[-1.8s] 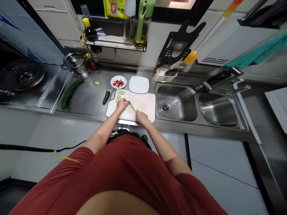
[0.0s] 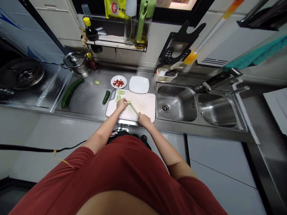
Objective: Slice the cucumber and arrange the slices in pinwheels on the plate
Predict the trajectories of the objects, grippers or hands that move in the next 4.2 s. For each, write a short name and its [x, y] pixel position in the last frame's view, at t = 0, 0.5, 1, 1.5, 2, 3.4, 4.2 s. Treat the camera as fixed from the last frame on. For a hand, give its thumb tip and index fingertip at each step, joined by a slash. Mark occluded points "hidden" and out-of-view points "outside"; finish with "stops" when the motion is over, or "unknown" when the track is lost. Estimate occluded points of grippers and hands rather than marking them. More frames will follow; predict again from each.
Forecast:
kitchen knife with black handle: [136, 112] [135, 111] [134, 110] [135, 111] [136, 113] [145, 108] [145, 107]
round cucumber slice: [129, 102] [128, 102] [128, 103] [128, 102] [128, 103] [124, 103] [117, 102]
left hand: [128, 104]/[127, 102] [128, 103]/[127, 102] [128, 103]/[127, 102] [128, 103]/[127, 102] [127, 103]/[127, 101] [124, 103]/[123, 103] [116, 102]/[115, 102]
right hand: [140, 118]/[139, 116] [140, 117]/[138, 116] [138, 115]/[137, 113] [140, 117]/[138, 116] [141, 120]/[140, 118] [147, 113]/[147, 113] [146, 114]/[147, 113]

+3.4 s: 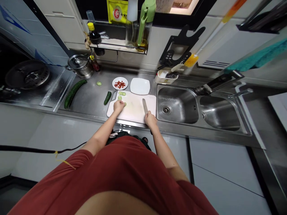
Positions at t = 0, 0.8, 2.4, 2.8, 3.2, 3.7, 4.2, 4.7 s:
kitchen knife with black handle: [146, 109] [145, 108] [145, 108] [144, 108] [143, 108] [135, 113] stops
round cucumber slice: [125, 104] [118, 103] hidden hidden hidden hidden hidden hidden
round cucumber slice: [124, 94] [124, 94] [128, 96] [129, 104] stops
left hand: [125, 104]/[123, 104] [117, 103]/[116, 103] [127, 97]/[126, 96] [128, 104]/[127, 104] stops
right hand: [147, 115]/[148, 114] [147, 115]/[147, 114] [147, 114]/[147, 114] [146, 115]/[147, 114] [145, 115]/[146, 115] [139, 118]/[139, 118] [139, 119]/[138, 118] [138, 121]/[137, 118]

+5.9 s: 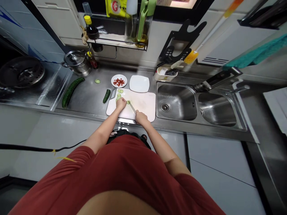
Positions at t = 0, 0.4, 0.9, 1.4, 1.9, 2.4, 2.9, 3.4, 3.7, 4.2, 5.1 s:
kitchen knife with black handle: [134, 109] [134, 110] [135, 111] [134, 109] [134, 109] [134, 109] [134, 109] [135, 110] [135, 112] [136, 113] [147, 107]
right hand: [138, 116]/[136, 114] [137, 117]/[136, 114] [140, 119]/[138, 117] [138, 116]/[137, 114] [138, 116]/[136, 114] [138, 116]/[136, 113] [138, 116]/[136, 114] [139, 118]/[138, 116] [139, 119]/[138, 117] [140, 119]/[139, 118] [147, 113]/[148, 109]

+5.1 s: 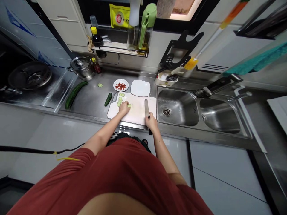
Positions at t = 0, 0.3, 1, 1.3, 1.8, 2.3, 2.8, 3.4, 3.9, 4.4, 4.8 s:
kitchen knife with black handle: [147, 110] [147, 111] [147, 111] [147, 111] [146, 111] [146, 111] [146, 111] [146, 110] [146, 110] [137, 115] [137, 115]
round cucumber slice: [129, 106] [129, 107] [118, 106] [119, 105] hidden hidden hidden hidden hidden hidden hidden
round cucumber slice: [123, 95] [123, 95] [123, 95] [123, 95] [123, 95] [123, 95] [124, 95] [130, 105] stops
left hand: [129, 108]/[128, 105] [129, 107]/[128, 107] [117, 106]/[117, 105] [117, 106]/[117, 105] [121, 97]/[121, 95] [123, 96]/[122, 94] [123, 96]/[123, 95] [128, 105]/[128, 104] stops
right hand: [147, 117]/[148, 113] [147, 117]/[149, 112] [147, 118]/[149, 120] [147, 118]/[149, 120] [146, 118]/[148, 120] [146, 118]/[148, 120] [146, 117]/[148, 120] [146, 117]/[148, 119] [147, 117]/[148, 119] [139, 120]/[142, 122] [138, 120]/[141, 122]

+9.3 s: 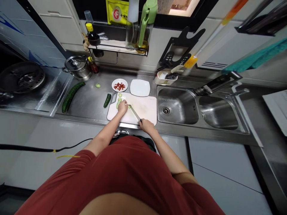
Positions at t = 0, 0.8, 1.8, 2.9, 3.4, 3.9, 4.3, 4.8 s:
kitchen knife with black handle: [136, 115] [138, 118] [137, 117] [149, 114] [148, 114] stops
round cucumber slice: [130, 106] [130, 106] [130, 106] [130, 106] [121, 108] [120, 108] stops
left hand: [127, 105]/[127, 104] [127, 105]/[127, 104] [127, 104]/[127, 104] [129, 107]/[129, 106] [122, 108]/[121, 107] [117, 108]/[118, 107] [119, 99]/[119, 97] [120, 95]/[120, 94]
right hand: [139, 122]/[141, 123] [141, 124]/[143, 126] [140, 124]/[143, 125] [149, 121]/[151, 123] [149, 120]/[151, 123] stops

